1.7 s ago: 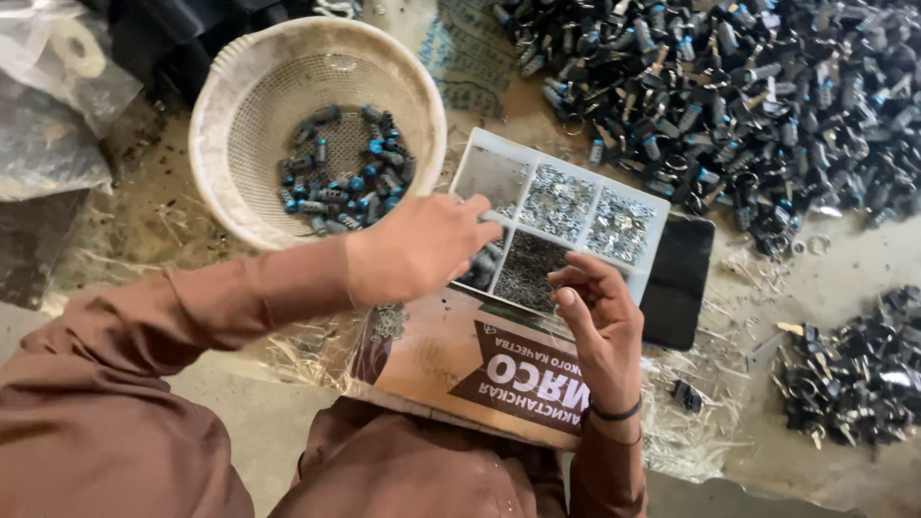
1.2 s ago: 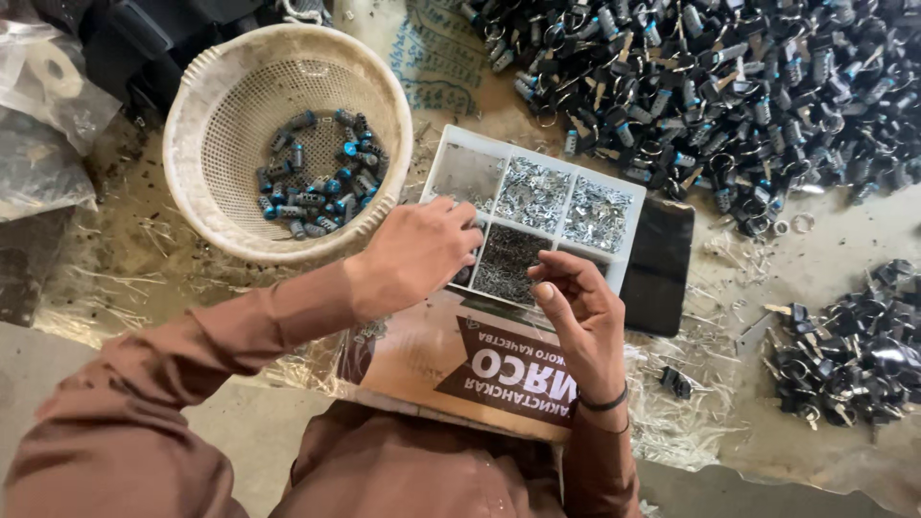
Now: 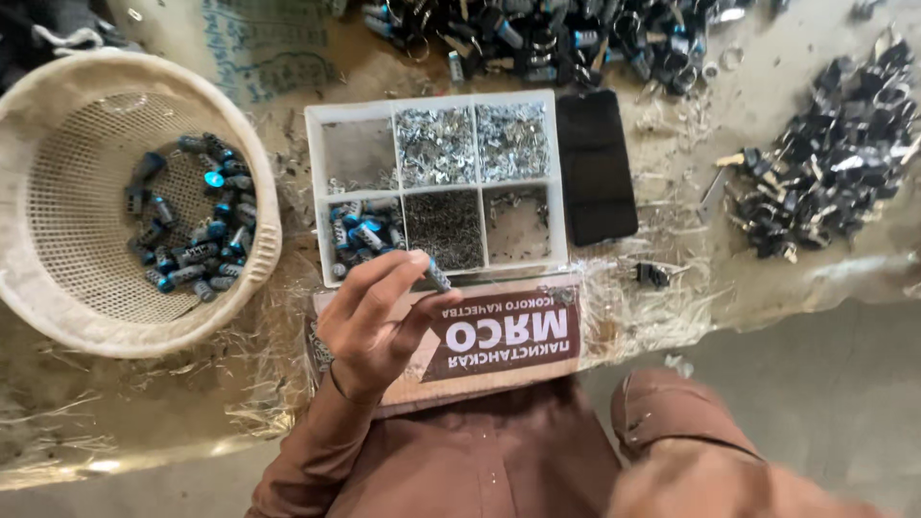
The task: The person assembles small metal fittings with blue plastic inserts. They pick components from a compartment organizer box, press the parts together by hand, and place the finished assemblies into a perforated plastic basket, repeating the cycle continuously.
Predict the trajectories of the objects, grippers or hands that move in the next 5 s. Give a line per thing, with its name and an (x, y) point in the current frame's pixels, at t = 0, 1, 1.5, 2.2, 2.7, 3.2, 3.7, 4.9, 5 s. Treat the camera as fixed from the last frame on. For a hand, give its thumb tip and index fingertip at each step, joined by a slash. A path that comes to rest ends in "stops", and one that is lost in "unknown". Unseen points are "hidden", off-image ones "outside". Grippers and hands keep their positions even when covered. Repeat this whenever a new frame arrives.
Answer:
grey metal lock cylinder with blue cap: (436, 275) (434, 281) (431, 288) (418, 284) (418, 253) (419, 227) (426, 243) (414, 231) (418, 233)
left hand: (456, 289)/(419, 259) (458, 300)/(427, 274) (452, 303)/(412, 269) (442, 307)/(398, 260) (462, 302)/(449, 265) (430, 244)/(408, 200) (435, 262)/(411, 221) stops

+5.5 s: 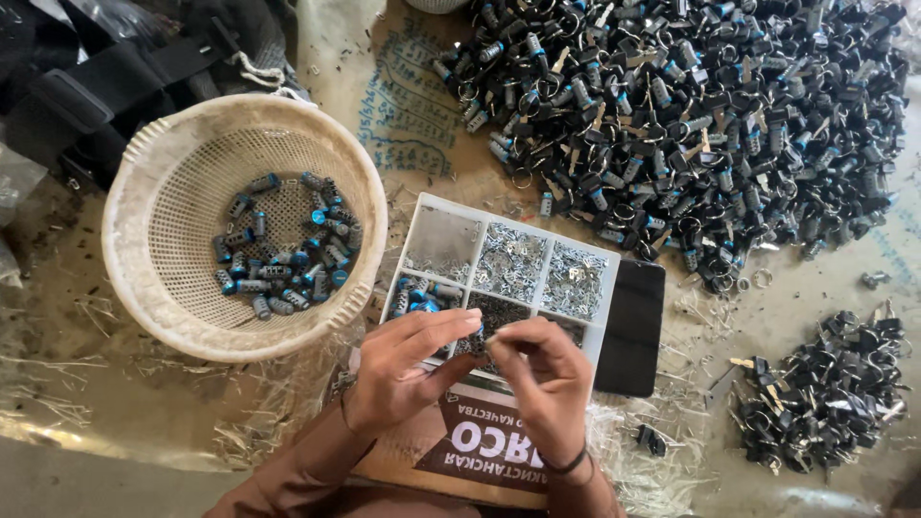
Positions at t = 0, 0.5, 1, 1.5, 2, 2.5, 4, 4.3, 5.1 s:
grey metal lock cylinder with blue cap: (472, 340) (478, 341) (481, 344) (483, 338) (480, 343) (488, 351) (476, 346) (477, 347) (486, 351)
left hand: (475, 359)/(472, 320) (474, 361)/(474, 323) (477, 359)/(480, 325) (482, 355)/(481, 320) (481, 361)/(477, 325) (475, 369)/(485, 337) (473, 363)/(476, 326) (475, 363)/(476, 327) (468, 358)/(487, 328)
right hand: (501, 346)/(504, 331) (492, 343)/(500, 333) (502, 347)/(512, 337) (517, 331)/(522, 317) (506, 347)/(512, 337) (500, 347)/(516, 324) (499, 349)/(496, 344) (498, 349)/(497, 344) (496, 357)/(501, 346)

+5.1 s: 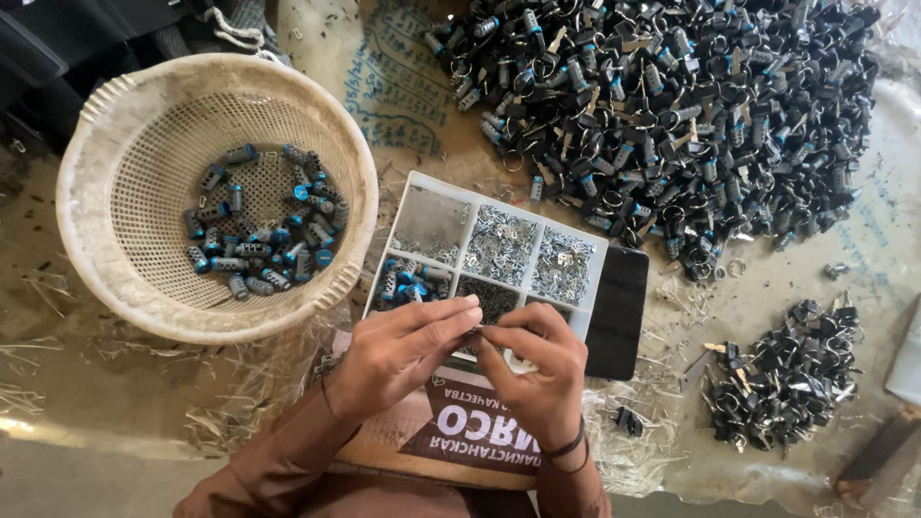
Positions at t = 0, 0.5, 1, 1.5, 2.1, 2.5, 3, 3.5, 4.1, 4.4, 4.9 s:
grey metal lock cylinder with blue cap: (472, 334) (464, 315) (462, 328) (464, 334) (464, 333) (465, 329) (470, 330) (476, 335) (476, 333) (477, 333) (467, 343)
left hand: (453, 341)/(474, 310) (463, 331)/(465, 293) (467, 343)/(462, 304) (469, 348)/(464, 311) (469, 349)/(465, 308) (467, 348)/(465, 306) (467, 345)/(463, 304) (468, 347)/(472, 315) (468, 349)/(472, 312) (467, 349)/(473, 312) (457, 358)/(457, 320)
right hand: (480, 340)/(486, 329) (483, 308)/(486, 297) (484, 324)/(486, 326) (487, 322)/(485, 326) (491, 325)/(486, 330) (499, 326)/(498, 316) (494, 340)/(494, 324) (491, 350)/(498, 325) stops

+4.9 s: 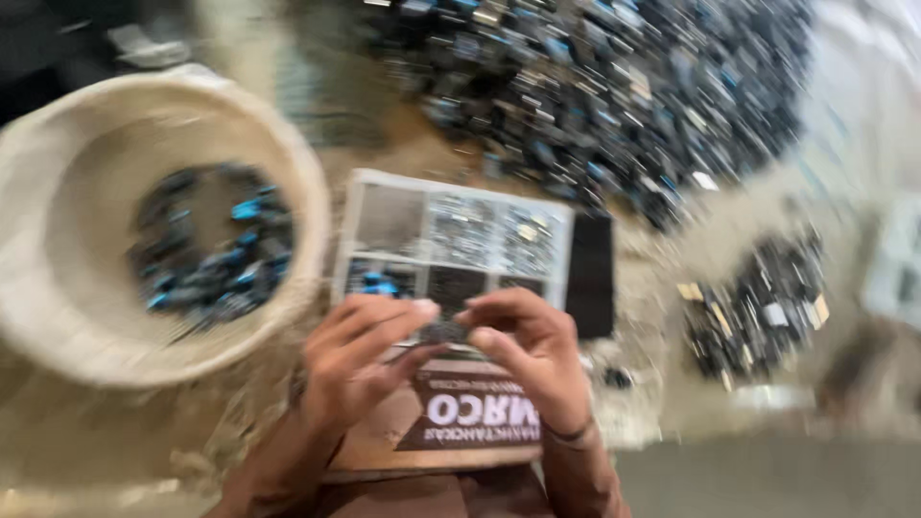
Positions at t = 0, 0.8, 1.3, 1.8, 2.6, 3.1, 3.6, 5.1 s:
grey metal lock cylinder with blue cap: (439, 331) (450, 409) (237, 430) (410, 457) (483, 461) (481, 457) (488, 486) (480, 462)
left hand: (433, 348)/(424, 310) (438, 413)/(446, 374) (267, 441)/(220, 404) (408, 477)/(412, 430) (468, 481)/(488, 440) (470, 475)/(495, 446) (484, 498)/(504, 470) (465, 477)/(486, 441)
right hand: (463, 337)/(466, 304) (453, 411)/(456, 375) (324, 448)/(334, 373) (446, 468)/(448, 460) (496, 449)/(508, 453) (490, 457)/(497, 444) (490, 485)/(499, 464) (493, 455)/(499, 453)

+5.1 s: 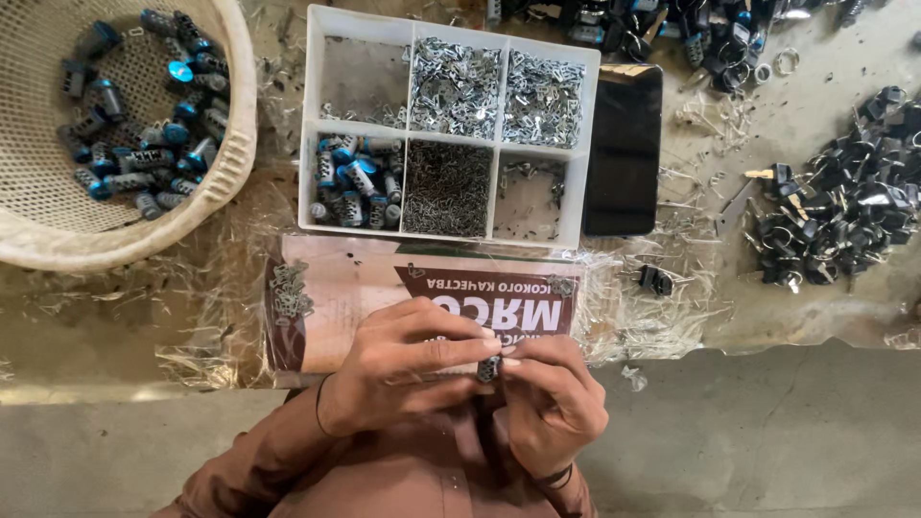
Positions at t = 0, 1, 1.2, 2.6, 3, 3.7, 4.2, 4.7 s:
grey metal lock cylinder with blue cap: (489, 368) (405, 333) (341, 308) (473, 370) (469, 365) (412, 337) (472, 352) (474, 350)
left hand: (471, 384)/(492, 345) (412, 356)/(398, 309) (363, 333)/(334, 286) (459, 389)/(472, 341) (459, 381)/(472, 339) (415, 357)/(407, 311) (459, 373)/(468, 327) (461, 371)/(474, 326)
right hand: (507, 363)/(511, 360) (468, 348)/(486, 325) (414, 355)/(446, 296) (491, 360)/(499, 365) (485, 372)/(488, 355) (452, 386)/(448, 360) (496, 365)/(510, 361) (498, 355)/(514, 351)

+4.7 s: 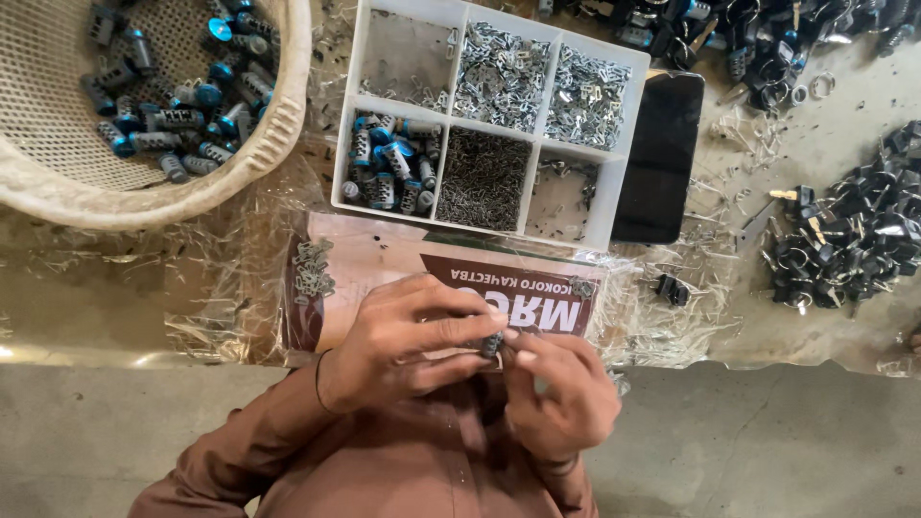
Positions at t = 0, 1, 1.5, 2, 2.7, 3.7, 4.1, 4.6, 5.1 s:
grey metal lock cylinder with blue cap: (491, 344) (288, 304) (301, 296) (427, 336) (457, 339) (420, 310) (455, 337) (497, 366) (497, 374)
left hand: (476, 364)/(497, 321) (309, 320)/(261, 282) (323, 315)/(282, 273) (426, 359)/(418, 313) (447, 357)/(454, 315) (427, 330)/(415, 285) (449, 355)/(453, 314) (477, 387)/(496, 346) (479, 388)/(502, 354)
right hand: (511, 351)/(531, 349) (381, 357)/(403, 288) (390, 358)/(397, 303) (484, 325)/(491, 317) (472, 337)/(475, 331) (473, 367)/(524, 312) (495, 393)/(493, 381) (521, 361)/(529, 361) (513, 369)/(522, 366)

